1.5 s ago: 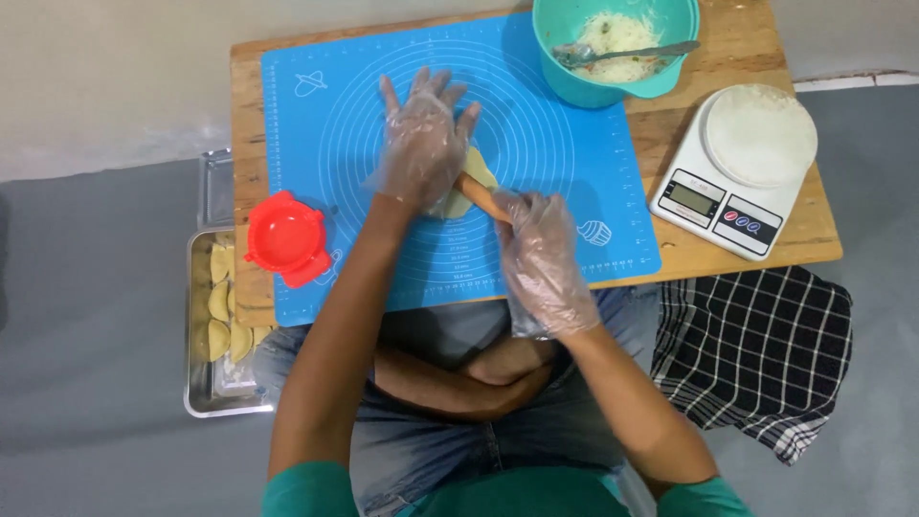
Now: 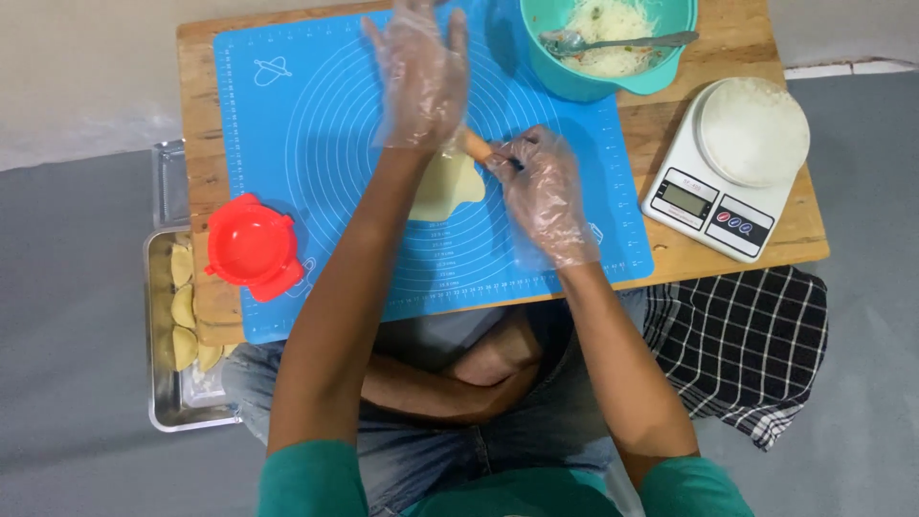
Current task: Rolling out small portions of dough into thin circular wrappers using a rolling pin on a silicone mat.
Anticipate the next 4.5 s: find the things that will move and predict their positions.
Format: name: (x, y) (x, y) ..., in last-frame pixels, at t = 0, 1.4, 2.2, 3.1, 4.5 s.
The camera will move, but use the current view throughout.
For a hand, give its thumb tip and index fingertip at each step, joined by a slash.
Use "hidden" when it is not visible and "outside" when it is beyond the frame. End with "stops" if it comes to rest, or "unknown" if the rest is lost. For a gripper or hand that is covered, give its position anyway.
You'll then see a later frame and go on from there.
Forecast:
wooden rolling pin: (471, 144) (430, 154) (398, 102) (408, 114) (403, 181)
pale yellow dough wrapper: (444, 182) (428, 172) (409, 143) (422, 173) (433, 159)
left hand: (459, 15)/outside (388, 117)/(347, 104) (337, 28)/outside (330, 44)/(331, 59) (450, 61)/(403, 18)
right hand: (494, 164)/(497, 154) (399, 99)/(409, 80) outside (434, 122)/(416, 100) (363, 278)/(375, 217)

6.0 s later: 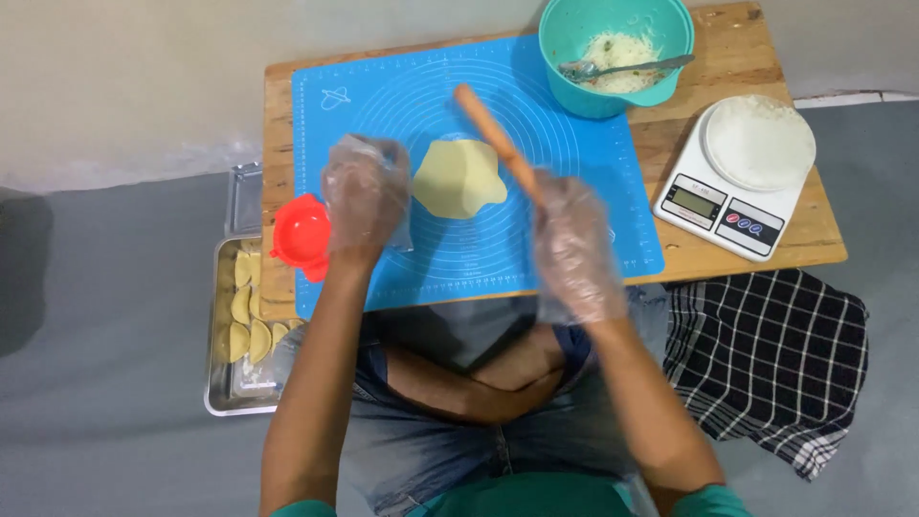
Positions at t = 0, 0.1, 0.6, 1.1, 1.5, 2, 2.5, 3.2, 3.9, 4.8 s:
wooden rolling pin: (513, 159) (546, 159) (564, 166) (549, 166) stops
pale yellow dough wrapper: (458, 178) (458, 178) (458, 178) (462, 177) (469, 186) (483, 175) (480, 171) (445, 172) (453, 169) (454, 178)
left hand: (396, 141)/(383, 154) (409, 165)/(394, 177) (429, 166)/(421, 169) (436, 167)/(427, 160) (452, 182)/(441, 166) (495, 224)/(454, 170) (450, 188)/(447, 176) (423, 146)/(425, 155) (424, 150)/(434, 159) (433, 169)/(428, 161)
right hand: (536, 200)/(525, 193) (568, 196)/(562, 179) (586, 196)/(583, 175) (510, 162)/(498, 139) (454, 162)/(468, 157) (478, 159)/(475, 154) (482, 148)/(477, 143) (466, 160)/(467, 161) (470, 168)/(472, 157) (473, 162)/(471, 163)

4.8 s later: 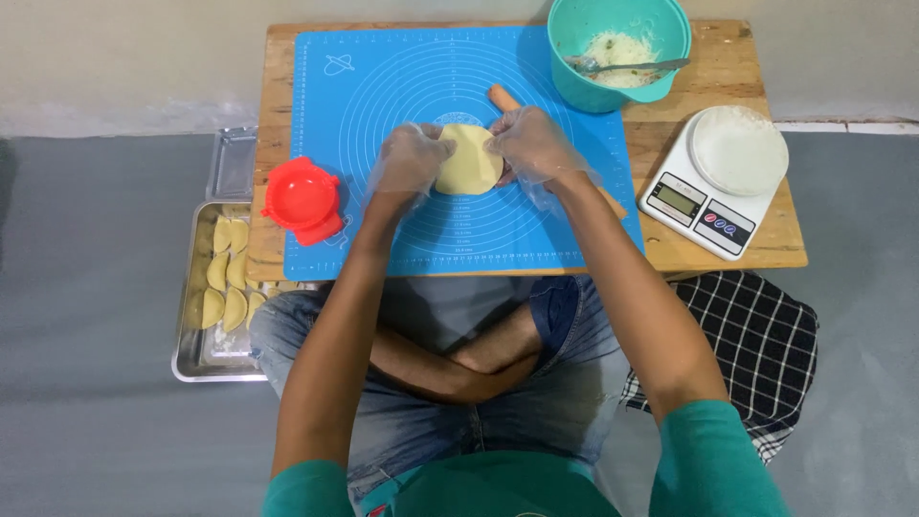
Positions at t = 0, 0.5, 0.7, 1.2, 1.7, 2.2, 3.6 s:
wooden rolling pin: (557, 152) (557, 152) (557, 152) (557, 152) (557, 152) (557, 152) (547, 137)
pale yellow dough wrapper: (467, 159) (456, 145) (464, 141) (470, 162) stops
left hand: (448, 148)/(442, 141) (442, 140)/(432, 128) (448, 138)/(448, 130) (449, 157)/(443, 145) (445, 156)/(433, 145) (429, 135)/(421, 130) (492, 177)/(496, 147)
right hand: (488, 145)/(486, 146) (486, 140)/(485, 132) (490, 133)/(492, 129) (491, 144)/(490, 141) (498, 141)/(497, 134) (497, 133)/(496, 133) (560, 160)/(553, 142)

